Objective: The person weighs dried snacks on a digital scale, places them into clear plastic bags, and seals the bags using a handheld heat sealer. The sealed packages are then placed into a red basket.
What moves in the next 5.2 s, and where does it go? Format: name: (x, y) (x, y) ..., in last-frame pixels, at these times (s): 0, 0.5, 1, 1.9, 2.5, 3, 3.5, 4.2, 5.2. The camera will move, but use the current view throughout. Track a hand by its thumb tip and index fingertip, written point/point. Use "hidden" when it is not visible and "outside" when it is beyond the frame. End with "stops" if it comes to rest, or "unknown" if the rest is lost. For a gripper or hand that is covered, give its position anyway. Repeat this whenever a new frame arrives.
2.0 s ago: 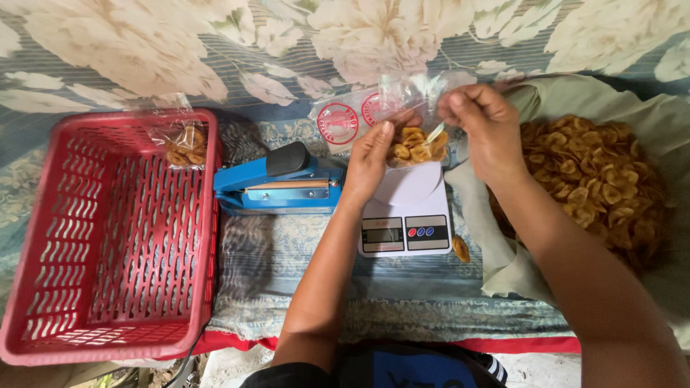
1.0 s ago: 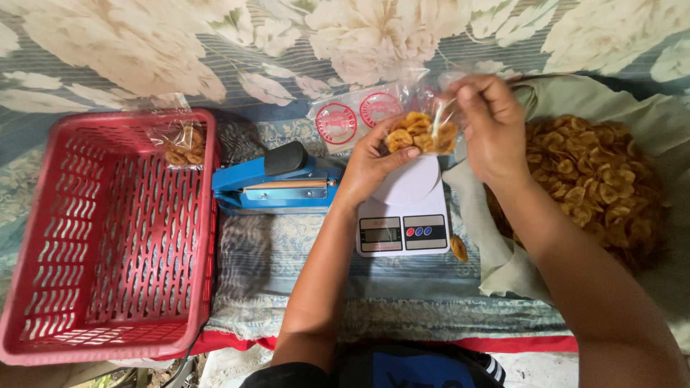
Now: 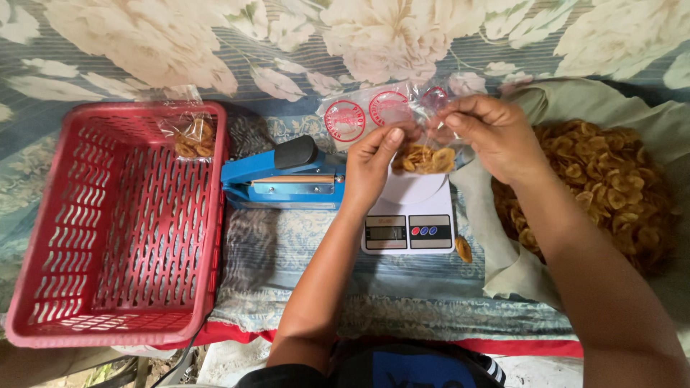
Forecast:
clear plastic bag of banana chips: (424, 145) (416, 146) (343, 123) (305, 184) (288, 193) (280, 197) (282, 199) (286, 199) (297, 201)
left hand: (400, 131)/(412, 125) (388, 149)/(366, 118) (314, 211)/(321, 203) (278, 184)/(301, 196) (268, 201)/(281, 205) (268, 206)/(279, 209) (292, 206)/(304, 207) stops
right hand: (453, 119)/(445, 114) (434, 116)/(424, 112) (344, 96)/(340, 89) (335, 193)/(318, 186) (321, 203)/(313, 197) (315, 213)/(314, 207) (311, 219)/(310, 209) (315, 231)/(295, 221) (243, 171)/(245, 154)

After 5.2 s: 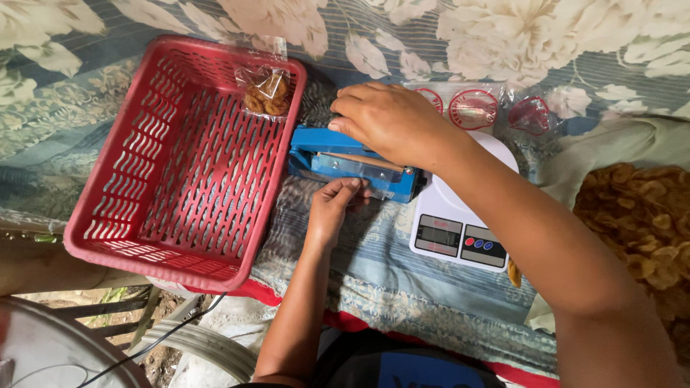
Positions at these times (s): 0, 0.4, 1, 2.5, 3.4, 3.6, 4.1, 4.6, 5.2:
right hand: (337, 128)/(339, 111) (347, 139)/(351, 128) (353, 140)/(352, 130) (357, 144)/(350, 128) (362, 141)/(350, 122) (363, 137)/(350, 117) (370, 137)/(351, 115) (374, 140)/(351, 120) (369, 132)/(356, 119)

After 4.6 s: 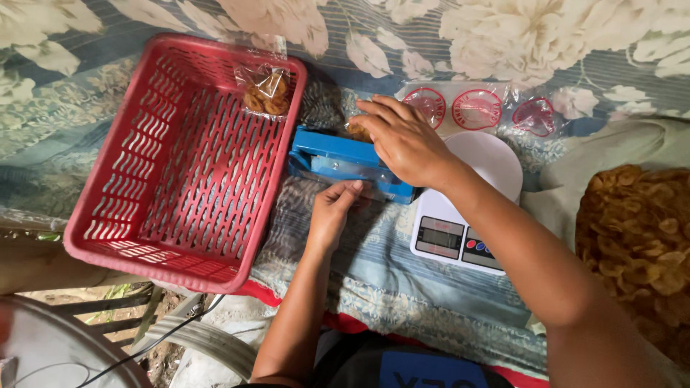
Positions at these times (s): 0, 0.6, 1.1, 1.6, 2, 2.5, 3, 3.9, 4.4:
clear plastic bag of banana chips: (361, 172) (360, 172) (361, 171) (370, 173) (423, 161) (501, 145) (506, 160) (503, 162) (501, 172)
left hand: (357, 184)/(368, 187) (357, 182)/(368, 185) (362, 181)/(375, 183) (372, 187)/(385, 186) (412, 171)/(427, 165) (494, 179)/(481, 141) (502, 163)/(505, 142) (487, 149)/(494, 141) (488, 150)/(502, 150)
right hand: (378, 142)/(355, 122) (373, 134)/(360, 121) (366, 123)/(352, 108) (395, 75)/(381, 67) (445, 182)/(433, 134) (518, 141)/(505, 134) (516, 173)/(508, 156) (530, 160)/(511, 155) (533, 159)/(519, 153)

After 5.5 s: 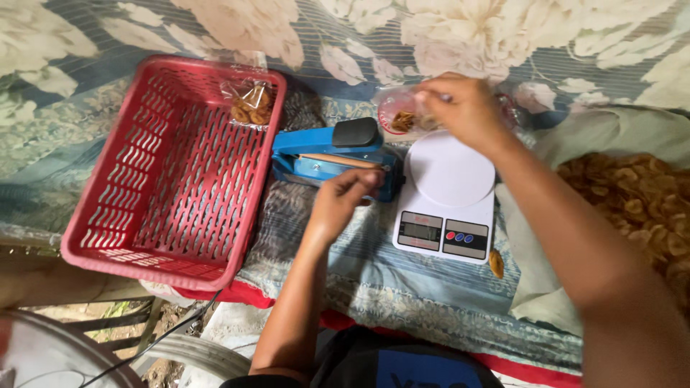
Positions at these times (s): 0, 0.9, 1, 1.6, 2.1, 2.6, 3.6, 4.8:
clear plastic bag of banana chips: (408, 113) (335, 168) (335, 167) (327, 167) (341, 169) (337, 174) stops
left hand: (369, 179)/(378, 177) (326, 168)/(341, 172) (321, 168)/(336, 172) (324, 173)/(334, 179) (336, 180)/(343, 184) (334, 180)/(341, 185) stops
right hand: (421, 97)/(418, 91) (380, 187)/(363, 172) (384, 189)/(367, 176) (357, 202)/(347, 178) (375, 152)/(369, 142) (308, 127)/(304, 110) (324, 140)/(321, 130) (328, 145)/(319, 131)

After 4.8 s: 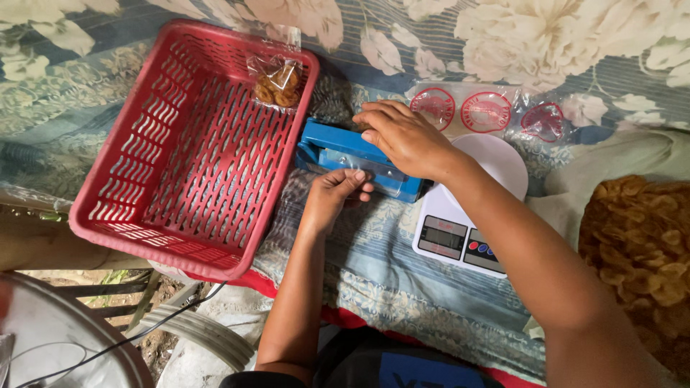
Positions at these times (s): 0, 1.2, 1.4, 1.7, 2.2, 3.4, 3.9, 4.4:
left hand: (360, 174)/(367, 178) (358, 176)/(366, 179) (359, 176)/(367, 179) (364, 177)/(375, 184) (366, 179)/(377, 182) (371, 175)/(382, 178) (374, 178)/(385, 181) (374, 186)/(385, 190)
right hand: (367, 137)/(358, 120) (367, 137)/(361, 120) (368, 136)/(361, 119) (368, 136)/(361, 118) (367, 137)/(361, 122) (346, 99)/(345, 89) (354, 73)/(349, 71) (424, 57)/(411, 58)

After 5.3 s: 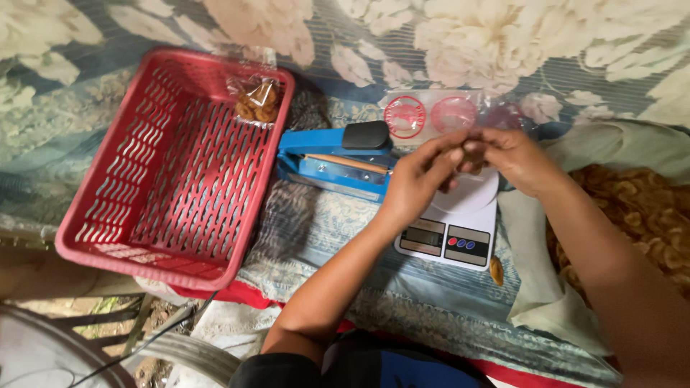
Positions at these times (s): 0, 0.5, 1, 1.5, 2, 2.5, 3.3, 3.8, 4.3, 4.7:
clear plastic bag of banana chips: (468, 158) (476, 157) (469, 163) (468, 163) (457, 172) (467, 174) (361, 168) (339, 169) (330, 168) (332, 170)
left hand: (458, 156)/(465, 139) (467, 147)/(468, 133) (456, 151)/(461, 139) (456, 150)/(461, 140) (443, 158)/(448, 156) (438, 170)/(431, 142) (339, 168)/(353, 177) (330, 168)/(342, 174) (337, 173)/(343, 180) (336, 175)/(343, 183)
right hand: (476, 150)/(460, 142) (495, 155)/(486, 145) (483, 163)/(474, 148) (485, 159)/(474, 148) (483, 169)/(473, 160) (493, 159)/(482, 152) (391, 157)/(389, 151) (371, 196)/(361, 172) (367, 194)/(356, 176) (360, 195)/(346, 178)

